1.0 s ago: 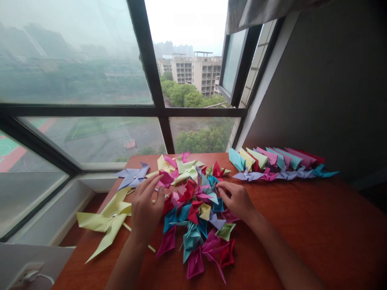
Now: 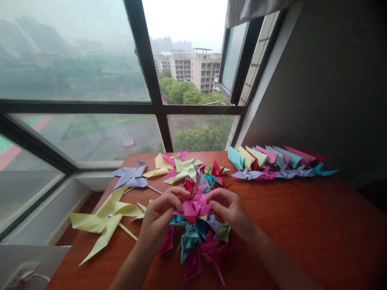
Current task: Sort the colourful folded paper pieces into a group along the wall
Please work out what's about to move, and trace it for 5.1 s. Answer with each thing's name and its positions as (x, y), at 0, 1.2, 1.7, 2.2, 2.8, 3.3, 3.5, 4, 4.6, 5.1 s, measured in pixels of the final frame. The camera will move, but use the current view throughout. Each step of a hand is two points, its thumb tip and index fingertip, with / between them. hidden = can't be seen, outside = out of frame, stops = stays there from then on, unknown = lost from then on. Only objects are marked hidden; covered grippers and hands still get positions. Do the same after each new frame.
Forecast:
pink paper crane: (195, 207) (201, 200) (205, 212) (206, 210) (206, 212) (204, 196) (208, 197) (212, 199) (202, 193) (203, 196)
left hand: (182, 204)/(182, 214) (194, 205)/(195, 206) (198, 217)/(197, 221) (189, 216)/(189, 223) (187, 221)/(188, 226) (201, 216)/(205, 218) (205, 219)/(210, 218) (206, 220)/(212, 216) (199, 207)/(200, 209) (201, 208)/(202, 211)
right hand: (208, 202)/(206, 203) (210, 202)/(205, 201) (214, 209)/(214, 217) (226, 199)/(226, 212) (229, 194)/(228, 208) (225, 192)/(220, 191) (219, 203)/(217, 197) (223, 197)/(222, 204) (219, 200)/(218, 197) (220, 198)/(217, 200)

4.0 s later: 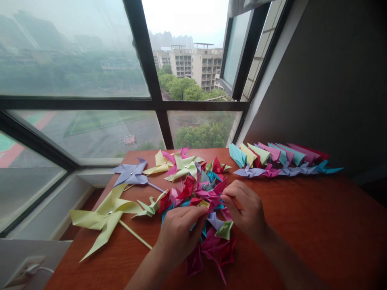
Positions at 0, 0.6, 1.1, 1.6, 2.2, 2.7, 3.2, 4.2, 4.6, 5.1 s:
pink paper crane: (213, 197) (202, 190) (203, 193) (209, 199) (210, 198) (199, 193) (205, 199) (272, 180) (266, 180) (262, 182)
left hand: (206, 218)/(213, 214) (199, 205)/(201, 206) (201, 206)/(202, 208) (204, 209)/(203, 215) (203, 211)/(202, 219) (195, 204)/(196, 206) (202, 212)/(204, 216) (200, 205)/(207, 219) (201, 204)/(207, 220) (205, 208)/(208, 221)
right hand: (224, 195)/(223, 202) (220, 198)/(219, 195) (221, 196)/(218, 198) (221, 189)/(214, 183) (218, 189)/(219, 202) (216, 197)/(216, 202) (218, 198)/(217, 201) (284, 183)/(283, 181) (276, 184)/(276, 184) (269, 187)/(270, 188)

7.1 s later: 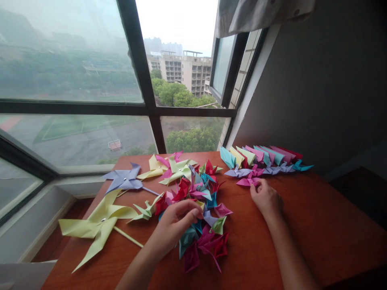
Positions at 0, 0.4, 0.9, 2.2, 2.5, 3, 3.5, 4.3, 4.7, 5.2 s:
light green paper crane: (146, 212) (146, 212) (146, 212) (171, 180) (183, 184) (199, 190) (197, 204) (202, 204) (202, 203) (198, 186)
left hand: (201, 210)/(204, 217) (203, 209)/(204, 216) (158, 187)/(157, 188) (160, 191)/(159, 189) (175, 200)/(181, 198) (190, 213)/(201, 210) (185, 200)/(186, 199) (197, 208)/(194, 216) (193, 210)/(188, 221) (193, 202)/(195, 207)
right hand: (253, 185)/(256, 185) (256, 182)/(259, 180) (219, 179)/(216, 173) (217, 199)/(220, 209) (212, 194)/(211, 202) (204, 198)/(200, 199) (204, 200)/(204, 207) (211, 195)/(211, 195) (216, 187)/(213, 189) (220, 190)/(220, 178)

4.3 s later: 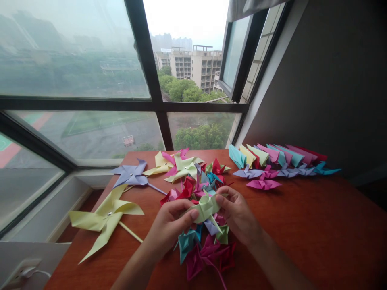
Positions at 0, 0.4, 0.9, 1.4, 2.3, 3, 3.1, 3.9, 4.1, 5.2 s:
light green paper crane: (207, 207) (207, 206) (203, 187) (209, 198) (205, 199) (206, 199) (206, 199) (205, 204) (206, 205) (203, 197)
left hand: (201, 212)/(198, 219) (196, 213)/(191, 224) (197, 204)/(199, 209) (209, 215)/(209, 220) (208, 211)/(209, 215) (209, 213)/(210, 221) (209, 213)/(209, 221) (203, 210)/(200, 221) (202, 209)/(201, 216) (189, 200)/(191, 212)
right hand: (217, 197)/(217, 197) (223, 189)/(220, 191) (227, 193)/(228, 179) (209, 204)/(210, 190) (209, 207)/(209, 196) (211, 207)/(209, 198) (211, 206)/(209, 198) (212, 200)/(209, 201) (213, 201)/(212, 207) (223, 185)/(224, 192)

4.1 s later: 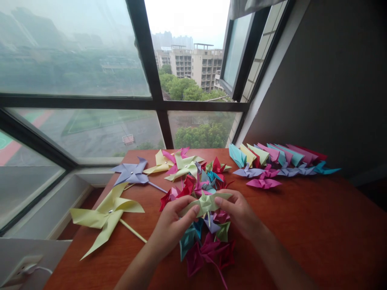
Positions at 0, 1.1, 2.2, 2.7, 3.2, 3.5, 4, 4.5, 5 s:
light green paper crane: (207, 203) (204, 195) (274, 168) (292, 181) (284, 180) stops
left hand: (202, 207)/(201, 214) (189, 198)/(191, 210) (202, 208)/(205, 213) (202, 206)/(204, 211) (200, 205)/(203, 210) (177, 189)/(179, 192) (182, 203)/(185, 187) (176, 195)/(177, 197) (177, 196)/(178, 199)
right hand: (214, 199)/(212, 206) (223, 184)/(224, 190) (287, 174)/(287, 173) (304, 186)/(303, 185) (294, 185)/(293, 186) (295, 185)/(297, 181) (233, 183)/(229, 178) (237, 181)/(233, 180) (288, 183)/(293, 183)

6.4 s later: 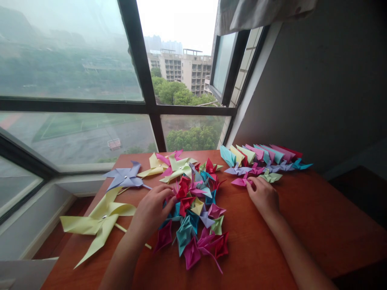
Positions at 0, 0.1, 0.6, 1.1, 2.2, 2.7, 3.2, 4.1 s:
pink paper crane: (244, 181) (244, 181) (247, 179) (249, 177) (252, 177) stops
right hand: (248, 181)/(248, 180) (248, 180)/(249, 180) (251, 180)/(251, 180) (254, 178)/(254, 177) (273, 175)/(277, 177) (279, 179)/(279, 180) (277, 177)/(277, 178) (259, 179)/(261, 181)

